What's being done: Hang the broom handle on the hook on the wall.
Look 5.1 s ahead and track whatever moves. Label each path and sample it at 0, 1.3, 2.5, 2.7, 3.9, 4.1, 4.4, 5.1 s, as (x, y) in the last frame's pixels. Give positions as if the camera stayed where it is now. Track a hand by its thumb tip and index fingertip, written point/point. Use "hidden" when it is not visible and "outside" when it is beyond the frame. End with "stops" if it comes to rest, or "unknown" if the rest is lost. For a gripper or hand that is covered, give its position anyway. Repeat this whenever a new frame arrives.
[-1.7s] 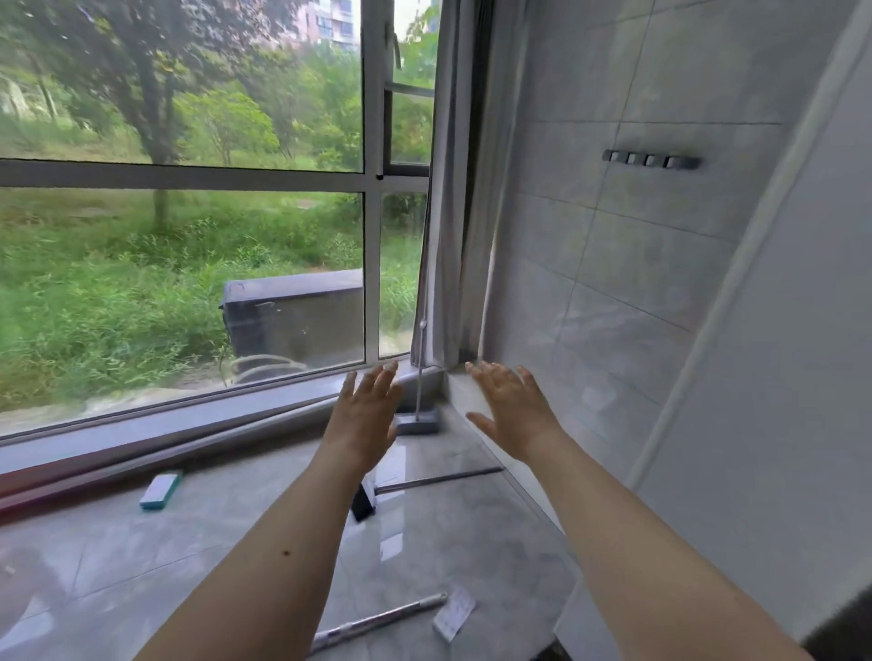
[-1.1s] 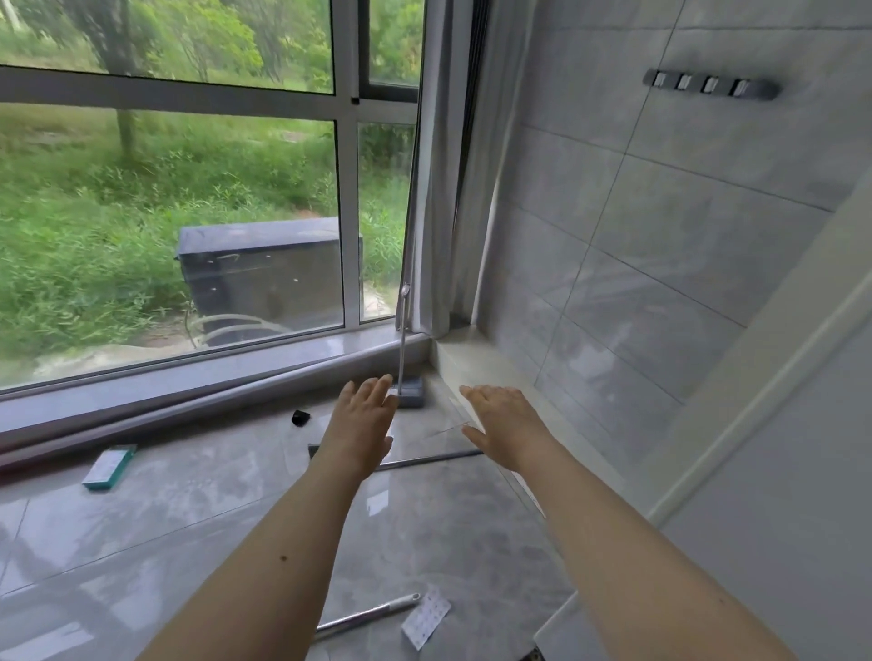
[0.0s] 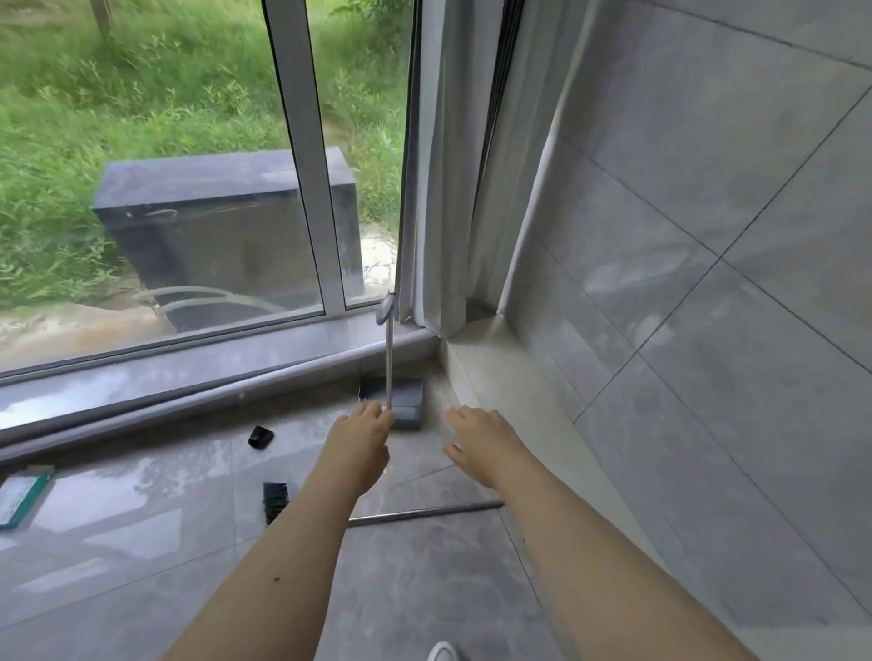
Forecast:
gray broom with black bristles: (381, 518) (381, 518) (370, 511) (367, 498) (434, 383) (473, 350) (546, 308) outside
left hand: (386, 441)/(390, 420) (394, 498)/(396, 487) (387, 506)/(393, 499) (387, 491)/(393, 486) (416, 397)/(426, 385) (455, 365)/(465, 351) (524, 335)/(524, 330) (805, 306)/(794, 303)
right hand: (446, 440)/(443, 411) (427, 497)/(418, 487) (437, 500)/(431, 491) (437, 484)/(433, 476) (461, 355)/(459, 357) (508, 313)/(510, 311) (592, 257)/(609, 268) outside

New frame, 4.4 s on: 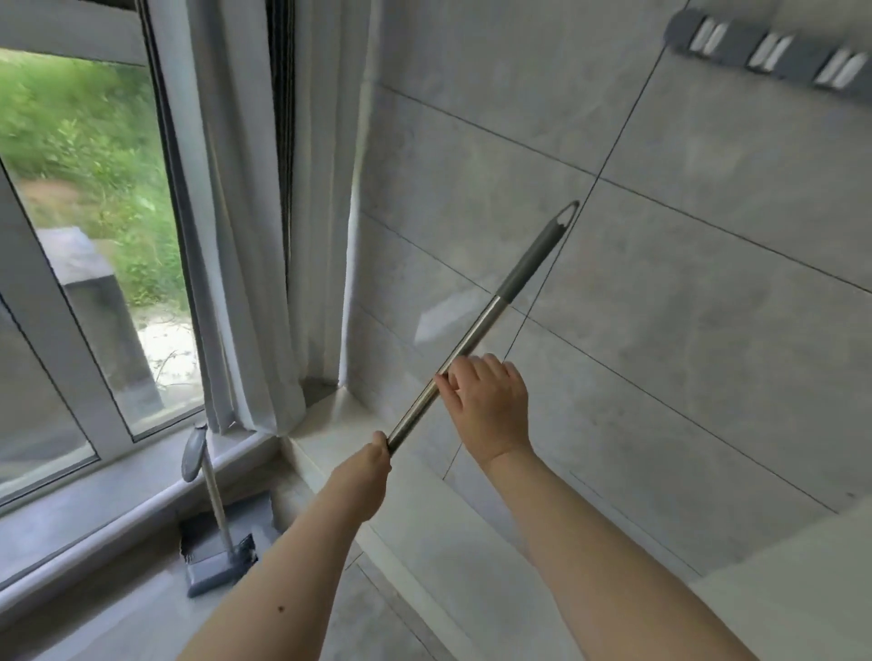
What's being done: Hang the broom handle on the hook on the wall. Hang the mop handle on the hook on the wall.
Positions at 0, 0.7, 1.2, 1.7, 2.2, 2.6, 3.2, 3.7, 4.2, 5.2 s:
gray broom with black bristles: (402, 431) (654, 347) (759, 269) (786, 240) (800, 229) (806, 211) (794, 215) (786, 225) (786, 225) hidden
left hand: (386, 462)/(384, 457) (615, 387)/(608, 385) (762, 270)/(747, 271) (812, 224)/(789, 219) (831, 203)/(803, 202) (834, 193)/(806, 191) (818, 197)/(797, 196) (738, 189)/(732, 188) (545, 221)/(547, 222) outside
right hand: (437, 376)/(457, 385) (738, 256)/(714, 285) (862, 153)/(840, 181) outside outside outside outside outside (606, 212)/(613, 182) outside

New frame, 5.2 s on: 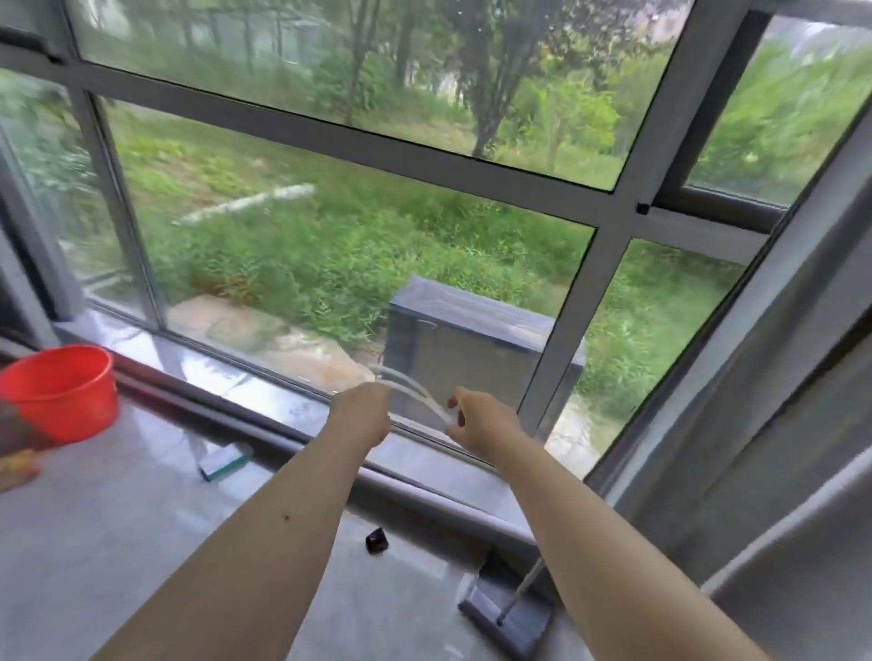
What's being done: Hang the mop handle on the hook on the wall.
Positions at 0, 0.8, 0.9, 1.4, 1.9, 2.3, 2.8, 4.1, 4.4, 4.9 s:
left hand: (376, 406)/(379, 401) (113, 462)/(111, 461) (71, 482)/(69, 481) outside outside outside outside outside outside outside
right hand: (441, 424)/(448, 404) (191, 433)/(192, 419) (161, 446)/(162, 430) outside outside outside outside outside outside outside

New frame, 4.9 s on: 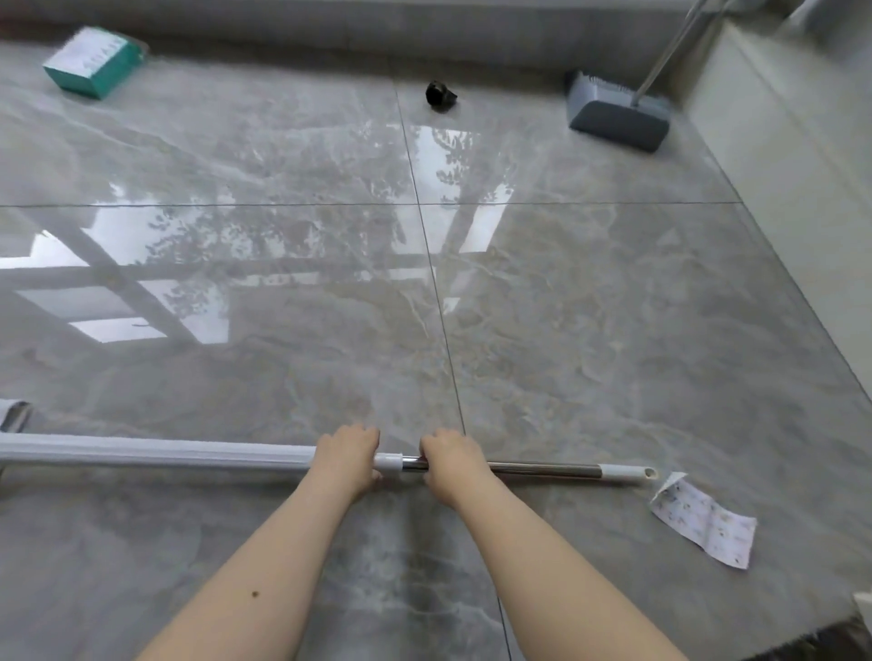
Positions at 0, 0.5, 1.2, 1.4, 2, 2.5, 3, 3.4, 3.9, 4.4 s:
white flat mop: (259, 455) (271, 420) (395, 46) hidden hidden hidden hidden hidden hidden hidden
left hand: (379, 469)/(371, 437) (379, 422)/(369, 402) outside unknown
right hand: (434, 465)/(427, 443) (430, 435)/(433, 421) outside unknown

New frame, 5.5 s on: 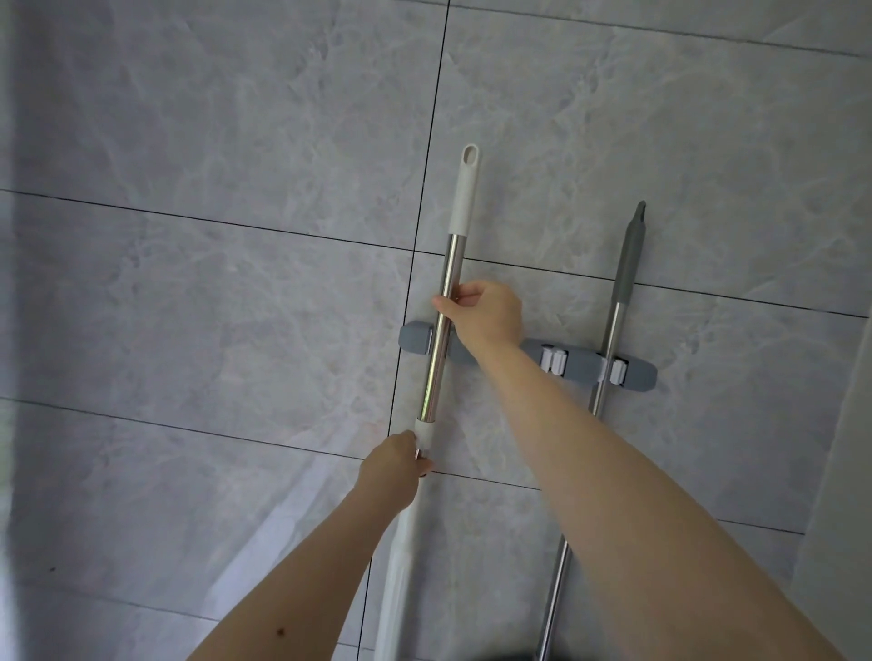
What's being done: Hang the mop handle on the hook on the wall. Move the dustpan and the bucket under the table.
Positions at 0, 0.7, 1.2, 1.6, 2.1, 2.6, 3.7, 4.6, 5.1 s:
white flat mop: (421, 450) (423, 438) (417, 458) (414, 506) (414, 506) hidden hidden hidden hidden
left hand: (424, 453)/(413, 457) (424, 450)/(414, 456) (419, 457)/(404, 463) (311, 487)/(310, 495) outside unknown
right hand: (433, 295)/(445, 298) (438, 296)/(452, 304) (442, 324)/(451, 314) (361, 404)/(357, 385) (91, 644)/(86, 607) unknown

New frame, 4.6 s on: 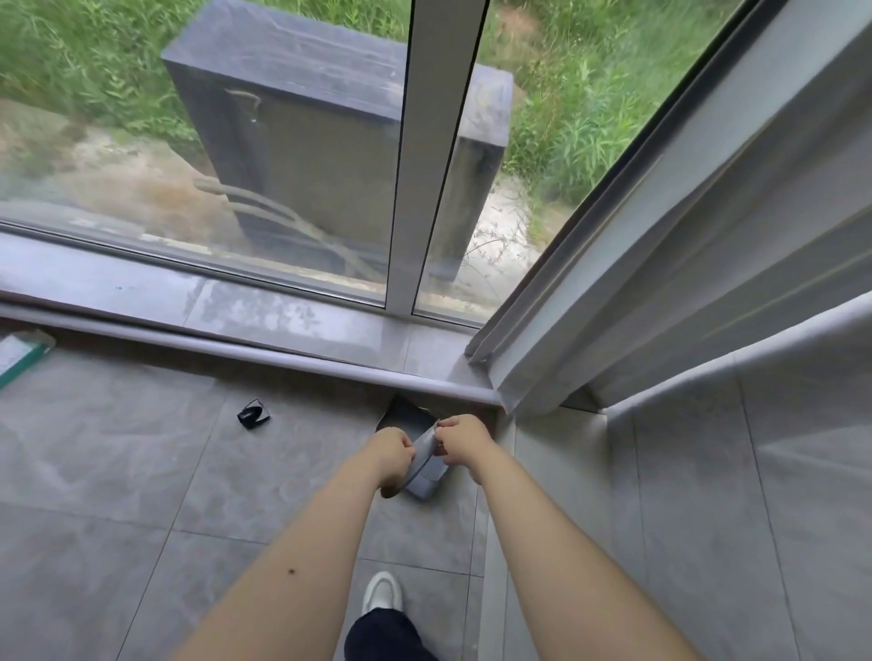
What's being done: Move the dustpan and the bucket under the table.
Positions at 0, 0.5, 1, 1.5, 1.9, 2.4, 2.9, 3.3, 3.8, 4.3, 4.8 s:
gray long-handled dustpan: (416, 454) (325, 497) outside outside outside outside outside outside outside outside outside
left hand: (408, 447)/(409, 457) (288, 462)/(289, 484) outside outside unknown
right hand: (443, 443)/(433, 441) (340, 443)/(329, 442) outside outside outside unknown

